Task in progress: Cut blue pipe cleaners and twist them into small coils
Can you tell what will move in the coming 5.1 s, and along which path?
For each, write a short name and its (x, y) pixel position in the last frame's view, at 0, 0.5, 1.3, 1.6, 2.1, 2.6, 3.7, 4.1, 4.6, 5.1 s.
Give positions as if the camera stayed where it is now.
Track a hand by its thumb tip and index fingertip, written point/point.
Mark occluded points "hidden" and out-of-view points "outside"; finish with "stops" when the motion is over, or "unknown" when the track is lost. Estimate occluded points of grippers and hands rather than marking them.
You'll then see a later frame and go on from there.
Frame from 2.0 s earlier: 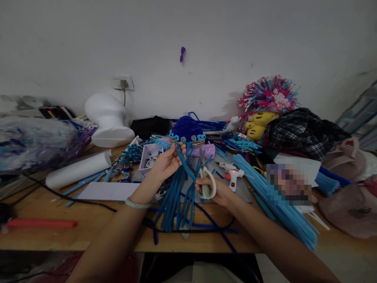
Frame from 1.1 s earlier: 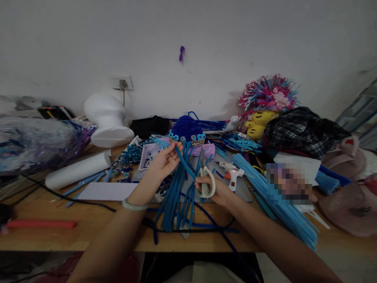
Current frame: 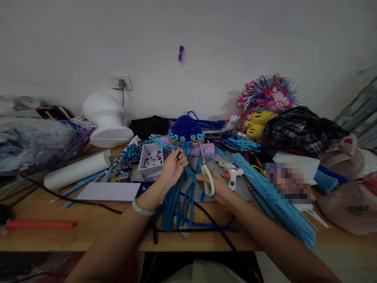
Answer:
white-handled scissors: (206, 171) (210, 168) (206, 173) (210, 171) (226, 158) (225, 158) (202, 176) (208, 181) stops
folded blue pipe cleaners: (190, 172) (189, 174) (195, 171) (197, 171) (199, 185) hidden hidden hidden hidden hidden
folded blue pipe cleaners: hidden hidden hidden hidden hidden hidden (178, 154) (191, 161) (193, 168) (204, 167)
left hand: (181, 150)/(182, 151) (188, 152)/(190, 152) (201, 163)/(200, 169) (200, 164)/(199, 172) (202, 168)/(204, 163) (198, 172)/(197, 170) (180, 148)/(179, 145) (192, 157)/(188, 155) (196, 161)/(194, 159) (201, 168)/(199, 165)
right hand: (197, 176)/(203, 172) (204, 165)/(203, 173) (207, 165)/(199, 182) (205, 164)/(203, 178) (219, 153)/(219, 163) (216, 155)/(217, 163) (199, 178)/(207, 179) (199, 175)/(197, 163) (201, 189)/(191, 188) (213, 162)/(215, 167)

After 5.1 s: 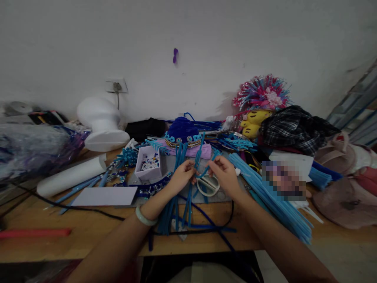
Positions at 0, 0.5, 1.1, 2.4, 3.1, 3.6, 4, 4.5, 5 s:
folded blue pipe cleaners: (201, 167) (210, 164) (210, 167) (166, 161) (181, 174) (185, 169) (186, 169) (185, 168) (183, 171)
left hand: (198, 170)/(195, 166) (201, 176)/(202, 173) (200, 180)/(202, 178) (168, 145)/(172, 150) (174, 154)/(177, 153) (176, 152)/(178, 152) (176, 151)/(177, 152) (173, 149)/(178, 150) (174, 152)/(174, 152)
right hand: (209, 163)/(211, 167) (217, 153)/(220, 157) (218, 152)/(221, 152) (201, 175)/(201, 176) (198, 173)/(200, 174) (193, 180)/(195, 182) (192, 183)/(195, 184) (191, 186)/(196, 184) (192, 193)/(194, 188)

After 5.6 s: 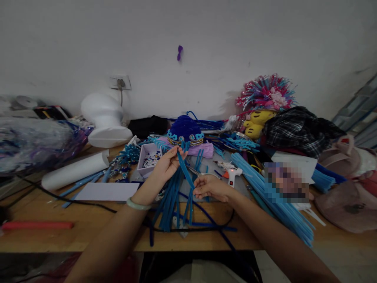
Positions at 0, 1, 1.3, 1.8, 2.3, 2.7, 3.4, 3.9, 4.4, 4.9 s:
white-handled scissors: (197, 175) (203, 178) (208, 168) (203, 170) (207, 170) (219, 160) (214, 161) (211, 174) (210, 182) (210, 182)
folded blue pipe cleaners: (186, 169) (181, 166) (179, 166) (186, 161) (195, 165) (192, 179) hidden hidden hidden hidden
folded blue pipe cleaners: hidden hidden hidden hidden hidden hidden (189, 188) (189, 184) (202, 169) (205, 167)
left hand: (176, 149)/(176, 148) (181, 152)/(185, 148) (182, 152)/(184, 149) (186, 153)/(188, 156) (198, 163)/(199, 170) (197, 163)/(199, 163) (193, 178)/(193, 178) (190, 174)/(189, 176) (203, 170)/(199, 173) (203, 171)/(201, 171)
right hand: (194, 192)/(195, 187) (205, 183)/(211, 185) (207, 167)/(207, 175) (213, 160)/(197, 176) (203, 170)/(202, 174) (211, 161)/(213, 164) (206, 166)/(209, 169) (208, 174)/(214, 180) (207, 163)/(204, 166) (206, 167)/(205, 168)

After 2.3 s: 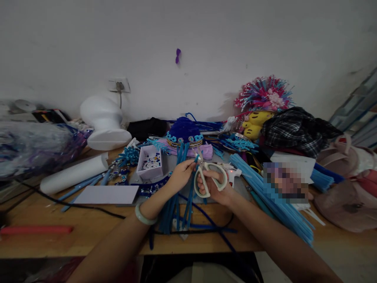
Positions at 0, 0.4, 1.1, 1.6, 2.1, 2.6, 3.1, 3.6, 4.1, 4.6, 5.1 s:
white-handled scissors: (206, 171) (217, 162) (213, 163) (210, 175) (209, 183) stops
folded blue pipe cleaners: (194, 167) (191, 180) hidden hidden hidden hidden hidden hidden hidden hidden hidden
folded blue pipe cleaners: hidden hidden (188, 190) (189, 186) (201, 170) (204, 169) (188, 176) (191, 174) (204, 175) (207, 173) (207, 169)
left hand: (197, 164)/(198, 172) (197, 165)/(199, 164) (193, 180)/(193, 179) (190, 176)/(188, 178) (202, 172)/(198, 175) (202, 173)/(200, 173) (188, 166)/(192, 168) (190, 172)/(192, 166) (209, 181)/(208, 163) (206, 180)/(206, 164) (194, 160)/(196, 171)
right hand: (202, 172)/(201, 176) (210, 162)/(213, 165) (205, 168)/(208, 170) (207, 175)/(214, 181) (206, 165)/(204, 167) (205, 169)/(204, 170) (208, 164)/(208, 168) (206, 169)/(205, 161) (207, 164)/(206, 166) (223, 152)/(220, 154) (221, 153)/(218, 153)

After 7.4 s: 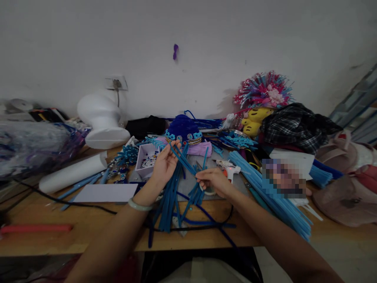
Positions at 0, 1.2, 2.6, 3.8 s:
white-handled scissors: (206, 182) (209, 174) (216, 151) (200, 173)
folded blue pipe cleaners: (184, 162) (197, 192) (190, 171) (191, 178)
left hand: (170, 145)/(174, 142) (204, 172)/(202, 175) (184, 153)/(186, 151) (195, 160)/(195, 160)
right hand: (195, 175)/(197, 180) (213, 174)/(210, 170) (215, 152)/(210, 157) (193, 175)/(197, 187)

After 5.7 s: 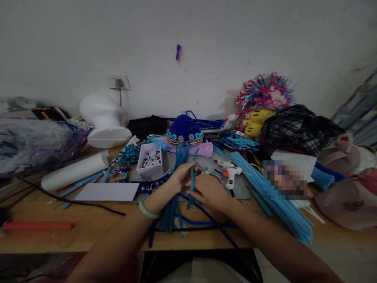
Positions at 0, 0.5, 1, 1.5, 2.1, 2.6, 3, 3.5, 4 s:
white-handled scissors: (200, 169) (207, 180) stops
folded blue pipe cleaners: hidden (203, 174) (197, 175) (205, 172) (205, 174) (198, 158) (187, 160) (184, 168) (182, 169)
left hand: (197, 163)/(196, 169) (196, 164)/(197, 166) (188, 154)/(189, 163) (203, 165)/(206, 171) (207, 171)/(206, 181) (180, 149)/(181, 152) (175, 145)/(176, 142) (176, 149)/(177, 148) (178, 150)/(178, 150)
right hand: (188, 193)/(187, 189) (200, 177)/(201, 178) (210, 163)/(207, 163) (212, 158)/(210, 159) (209, 160)/(209, 162) (215, 157)/(216, 158) (198, 173)/(199, 176) (191, 187)/(193, 188) (206, 184)/(211, 181)

